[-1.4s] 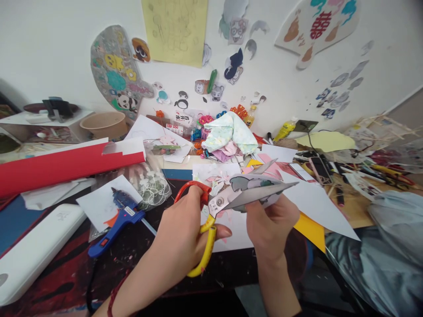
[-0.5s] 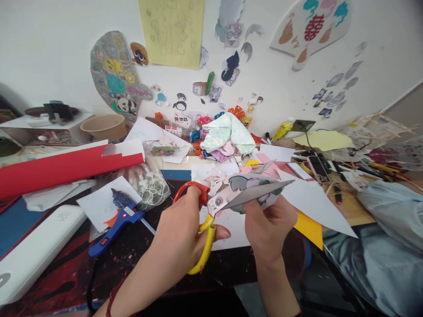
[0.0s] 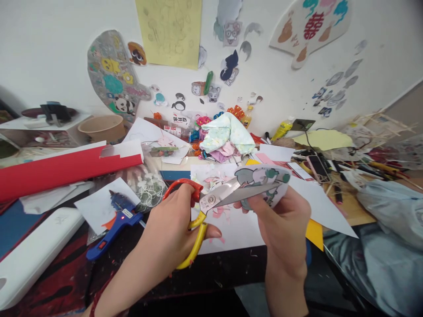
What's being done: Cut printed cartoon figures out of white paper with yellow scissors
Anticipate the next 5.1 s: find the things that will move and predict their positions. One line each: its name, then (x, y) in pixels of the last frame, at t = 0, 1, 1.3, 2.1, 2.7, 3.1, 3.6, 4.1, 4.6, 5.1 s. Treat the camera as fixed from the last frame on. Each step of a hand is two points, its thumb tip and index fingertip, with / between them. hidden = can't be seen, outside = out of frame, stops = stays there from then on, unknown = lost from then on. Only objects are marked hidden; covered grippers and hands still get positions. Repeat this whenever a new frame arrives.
scissors with yellow and red handles: (210, 201) (213, 197) (212, 197) (215, 204) (218, 207) (219, 206) (219, 202) (198, 194) (190, 178) (196, 175)
paper cutout of green-haired cartoon figure: (262, 184) (248, 185) (246, 186) (248, 191) (249, 191) (250, 190) (249, 188) (252, 176) (226, 180) (220, 184)
left hand: (221, 220)/(195, 201) (215, 210)/(195, 199) (213, 211)/(194, 202) (219, 214)/(199, 207) (222, 217)/(203, 211) (225, 217)/(206, 211) (222, 215)/(206, 207) (204, 206)/(193, 201) (219, 180)/(198, 182) (214, 181)/(197, 184)
right hand: (244, 192)/(250, 192) (242, 196)/(244, 182) (233, 195)/(234, 190) (233, 201)/(227, 204) (236, 202)/(230, 198) (238, 200)/(234, 194) (237, 197)/(232, 194) (246, 184)/(243, 207) (220, 188)/(214, 182) (213, 192)/(210, 184)

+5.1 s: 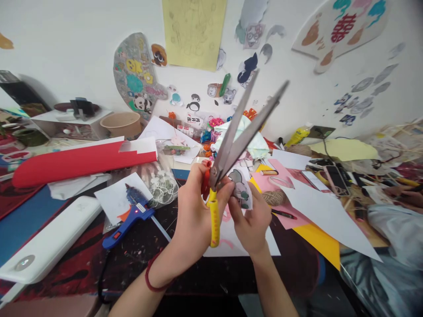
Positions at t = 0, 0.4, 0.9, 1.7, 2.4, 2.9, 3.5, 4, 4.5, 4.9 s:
scissors with yellow and red handles: (216, 177) (221, 178) (194, 174) (227, 175) (220, 151) (242, 122) (230, 91) (221, 79) (208, 68) (227, 80)
paper cutout of green-haired cartoon figure: (239, 188) (242, 187) (253, 192) (250, 202) (255, 181) (283, 161) (283, 110) (289, 99) (302, 97) (282, 134)
left hand: (233, 185)/(217, 186) (235, 188)/(219, 187) (221, 179)/(202, 182) (261, 195)/(231, 187) (256, 167)/(226, 164) (280, 143)/(251, 140) (261, 104)/(238, 102) (266, 94)/(235, 99) (252, 75)/(235, 104) (268, 102)/(242, 110)
right hand: (230, 195)/(227, 187) (240, 192)/(236, 202) (267, 192)/(274, 220) (255, 196)/(255, 208) (262, 177)/(267, 196) (293, 150)/(292, 171) (271, 102)/(253, 131) (265, 111)/(262, 125) (269, 111)/(271, 133) (287, 112)/(292, 84)

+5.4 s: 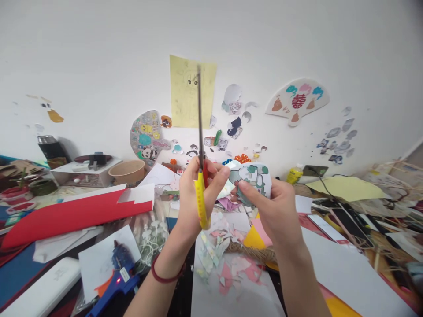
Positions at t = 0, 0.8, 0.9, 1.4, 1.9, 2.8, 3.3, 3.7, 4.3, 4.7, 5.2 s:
scissors with yellow and red handles: (202, 163) (234, 178) (238, 180) (244, 186) (246, 187) (248, 188) (247, 190) (248, 191) stops
paper cutout of green-haired cartoon figure: (252, 183) (288, 183) (292, 185) (291, 189) (290, 191) (294, 190) (301, 191) (312, 194) (320, 196) (313, 192) (323, 197)
left hand: (230, 167)/(214, 174) (239, 191)/(228, 179) (243, 194)/(232, 184) (250, 200)/(236, 191) (256, 199)/(237, 193) (257, 199)/(237, 194) (250, 200)/(234, 191) (248, 201)/(233, 191) (245, 203)/(226, 196) (240, 211)/(227, 194) (243, 205)/(230, 195)
right hand: (239, 183)/(239, 187) (272, 171)/(269, 173) (275, 172)/(277, 164) (272, 176)/(279, 161) (272, 177)/(278, 164) (274, 178)/(282, 164) (278, 181)/(286, 170) (279, 183)/(286, 178) (284, 189)/(289, 188) (285, 190)/(290, 190) (281, 191)/(289, 188)

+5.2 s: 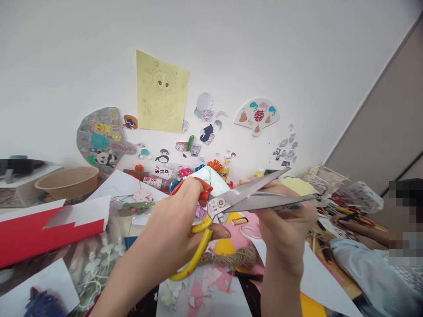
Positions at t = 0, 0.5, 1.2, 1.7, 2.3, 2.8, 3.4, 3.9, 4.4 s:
scissors with yellow and red handles: (218, 204) (218, 205) (217, 206) (221, 201) (218, 204) (217, 208) (215, 210) (215, 211) (211, 196)
paper cutout of green-haired cartoon figure: (281, 205) (282, 206) (281, 205) (279, 202) (279, 203) (281, 207) (283, 209) (284, 210) (283, 189)
left hand: (213, 217)/(200, 207) (214, 217)/(196, 211) (214, 218)/(198, 207) (218, 211)/(199, 211) (218, 215)/(197, 209) (216, 221)/(198, 207) (206, 220)/(195, 210) (209, 224)/(192, 213) (212, 209)/(193, 207)
right hand: (248, 201)/(254, 199) (249, 201)/(256, 204) (251, 200)/(256, 206) (251, 194)/(257, 189) (254, 198)/(255, 199) (252, 204)/(257, 208) (253, 205)/(259, 212) (254, 209)/(259, 214) (268, 208)/(262, 197)

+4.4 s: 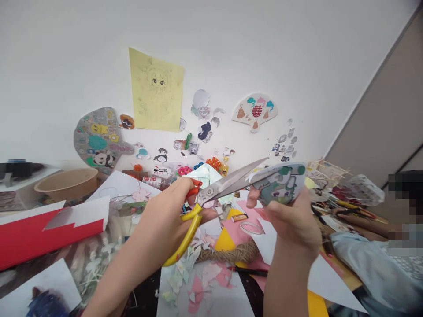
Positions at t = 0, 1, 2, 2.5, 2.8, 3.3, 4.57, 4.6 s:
scissors with yellow and red handles: (208, 194) (209, 191) (214, 193) (217, 195) (216, 195) (217, 196) (215, 200) (215, 200)
paper cutout of green-haired cartoon figure: (278, 184) (269, 182) (281, 179) (286, 185) (285, 186) (286, 188) (291, 190) (292, 190)
left hand: (209, 206)/(189, 205) (210, 203)/(190, 203) (217, 203)/(195, 203) (220, 205)/(197, 204) (214, 208)/(197, 204) (221, 208)/(198, 206) (222, 212)/(195, 210) (222, 212)/(195, 210)
right hand: (263, 203)/(258, 193) (245, 188)/(248, 186) (251, 178)/(262, 177) (252, 179)/(268, 172) (251, 180)/(268, 173) (250, 181)/(267, 175) (252, 185)/(272, 179) (252, 185)/(273, 179)

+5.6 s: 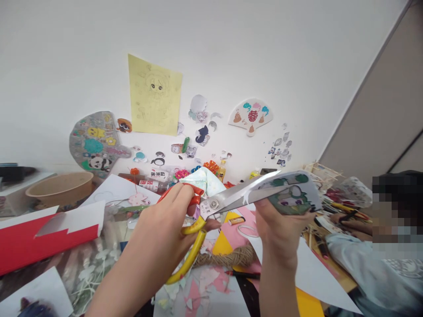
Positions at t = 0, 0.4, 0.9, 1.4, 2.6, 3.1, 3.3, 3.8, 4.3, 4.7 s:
paper cutout of green-haired cartoon figure: (291, 194) (292, 194) (292, 193) (289, 193) (278, 197) (277, 197) (274, 198) (264, 191) (259, 200) (260, 202)
left hand: (207, 215)/(188, 216) (205, 216)/(188, 218) (203, 217)/(187, 220) (201, 217)/(188, 218) (214, 215)/(192, 212) (215, 212)/(191, 212) (218, 213)/(192, 213) (207, 208)/(189, 207) (211, 211)/(190, 203) (217, 214)/(191, 208)
right hand: (250, 192)/(260, 188) (251, 193)/(262, 190) (250, 192)/(259, 189) (249, 191)/(260, 188) (241, 196)/(258, 195) (238, 196)/(256, 195) (235, 193)/(252, 193) (249, 195)/(256, 205) (243, 197)/(242, 206) (245, 198)/(247, 211)

